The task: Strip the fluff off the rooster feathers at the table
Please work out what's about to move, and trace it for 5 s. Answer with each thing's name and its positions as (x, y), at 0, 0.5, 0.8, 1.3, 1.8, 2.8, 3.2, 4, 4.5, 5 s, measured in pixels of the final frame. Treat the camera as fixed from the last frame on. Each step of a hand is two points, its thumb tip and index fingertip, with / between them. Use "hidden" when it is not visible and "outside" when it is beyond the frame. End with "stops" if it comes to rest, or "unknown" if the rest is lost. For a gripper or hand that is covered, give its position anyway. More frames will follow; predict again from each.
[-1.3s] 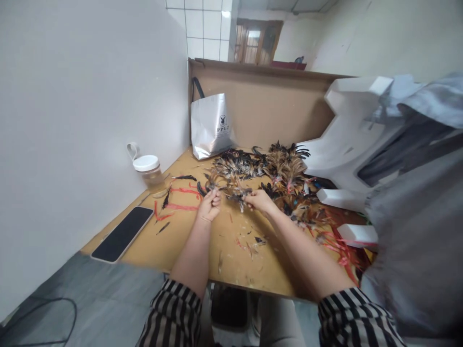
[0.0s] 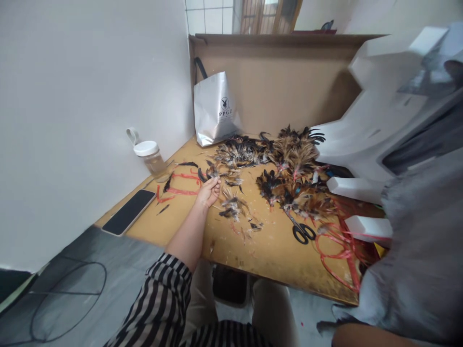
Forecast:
small bunch of brown and black rooster feathers: (216, 171) (215, 171) (216, 172) (214, 172) (217, 175) (229, 183) stops
left hand: (218, 179)/(218, 178) (219, 181)/(219, 179) (219, 181)/(220, 180) (218, 180)/(219, 179) (221, 182)/(222, 182) (230, 194)/(232, 194) stops

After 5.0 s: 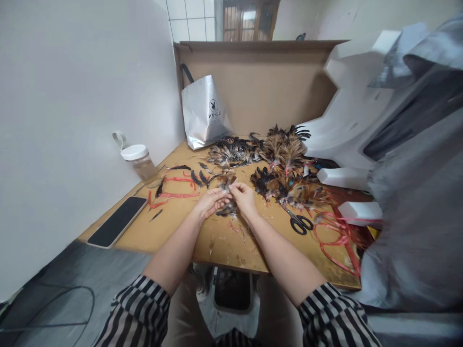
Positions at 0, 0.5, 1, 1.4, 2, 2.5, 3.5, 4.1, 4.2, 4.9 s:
left hand: (227, 193)/(230, 193) (228, 193)/(228, 196) (227, 192)/(227, 194) (221, 188)/(222, 191) (217, 188)/(220, 188) (226, 196)/(230, 196) (223, 191)/(225, 191) (226, 195)/(227, 197) (227, 195)/(227, 198) (220, 189)/(221, 192)
right hand: (231, 186)/(231, 188) (229, 188)/(230, 191) (229, 192)/(230, 192) (226, 212)/(224, 211) (231, 197)/(231, 200) (239, 186)/(239, 186) (229, 191)/(233, 195) (228, 192)/(231, 194) (228, 192)/(232, 194) (228, 211)/(227, 210)

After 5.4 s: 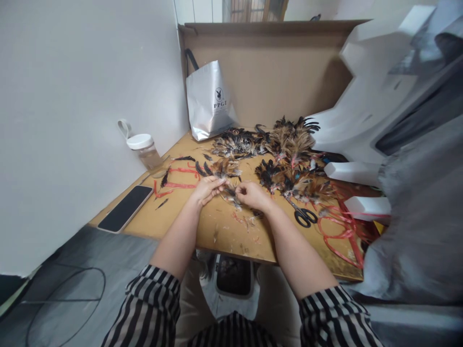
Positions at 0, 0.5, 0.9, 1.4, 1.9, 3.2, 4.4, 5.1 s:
left hand: (224, 181)/(227, 182) (227, 183)/(228, 184) (227, 182)/(229, 182) (231, 187)/(232, 189) (232, 186)/(231, 189) (223, 179)/(225, 180) (232, 186)/(233, 188) (233, 185)/(233, 189)
right hand: (239, 194)/(239, 197) (237, 188)/(237, 187) (234, 182)/(237, 185) (239, 180)/(242, 185) (236, 182)/(239, 183) (236, 204)/(236, 206) (236, 179)/(237, 181) (233, 183)/(234, 185)

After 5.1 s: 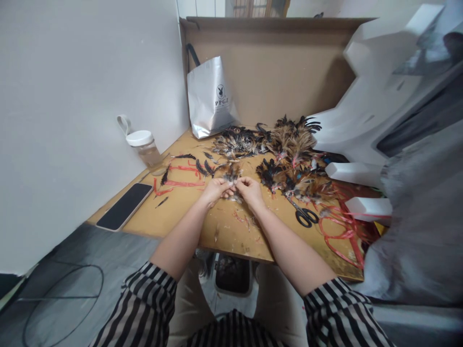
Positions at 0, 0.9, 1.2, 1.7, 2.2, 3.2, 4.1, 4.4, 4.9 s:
right hand: (235, 182)/(236, 184) (235, 181)/(238, 184) (236, 180)/(240, 184) (235, 182)/(240, 186) (238, 183)/(239, 184) (242, 179)/(243, 181) (237, 179)/(236, 182) (236, 180)/(237, 183) (245, 175)/(245, 178)

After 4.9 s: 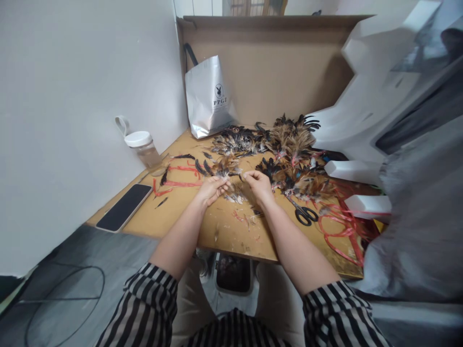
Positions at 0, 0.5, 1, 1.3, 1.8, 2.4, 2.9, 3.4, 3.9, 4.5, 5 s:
small bunch of brown and black rooster feathers: (225, 168) (224, 167) (219, 165) (218, 164) (218, 163) (230, 173) stops
left hand: (229, 180)/(230, 181) (227, 179)/(228, 181) (223, 175)/(225, 176) (221, 175)/(224, 173) (222, 175)/(224, 173) (235, 186)/(239, 187) (232, 183)/(235, 184) (235, 185)/(237, 189) stops
right hand: (244, 175)/(244, 177) (236, 189)/(238, 188) (246, 181)/(246, 184) (245, 181)/(244, 182) (243, 177)/(242, 178) (236, 181)/(239, 188) (240, 177)/(241, 182) (236, 180)/(236, 184) (237, 178)/(239, 186) (237, 178)/(239, 186) (236, 181)/(236, 184)

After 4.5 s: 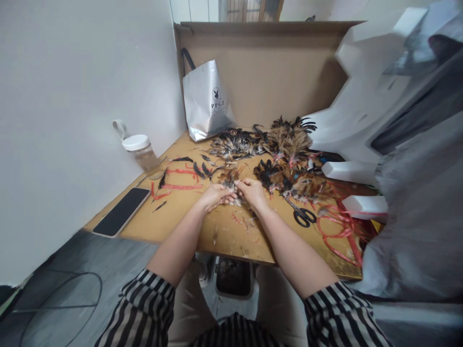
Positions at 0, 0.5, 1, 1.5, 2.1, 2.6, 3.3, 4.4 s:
small bunch of brown and black rooster feathers: (229, 177) (229, 175) (230, 174) (234, 177) (221, 168) (220, 169) (220, 168) (228, 173)
left hand: (234, 191)/(236, 194) (235, 188)/(234, 193) (235, 190)/(235, 196) (237, 192)/(237, 198) (223, 178)/(225, 180) (223, 179)/(225, 180) (222, 179)/(224, 179) (229, 186)/(232, 185)

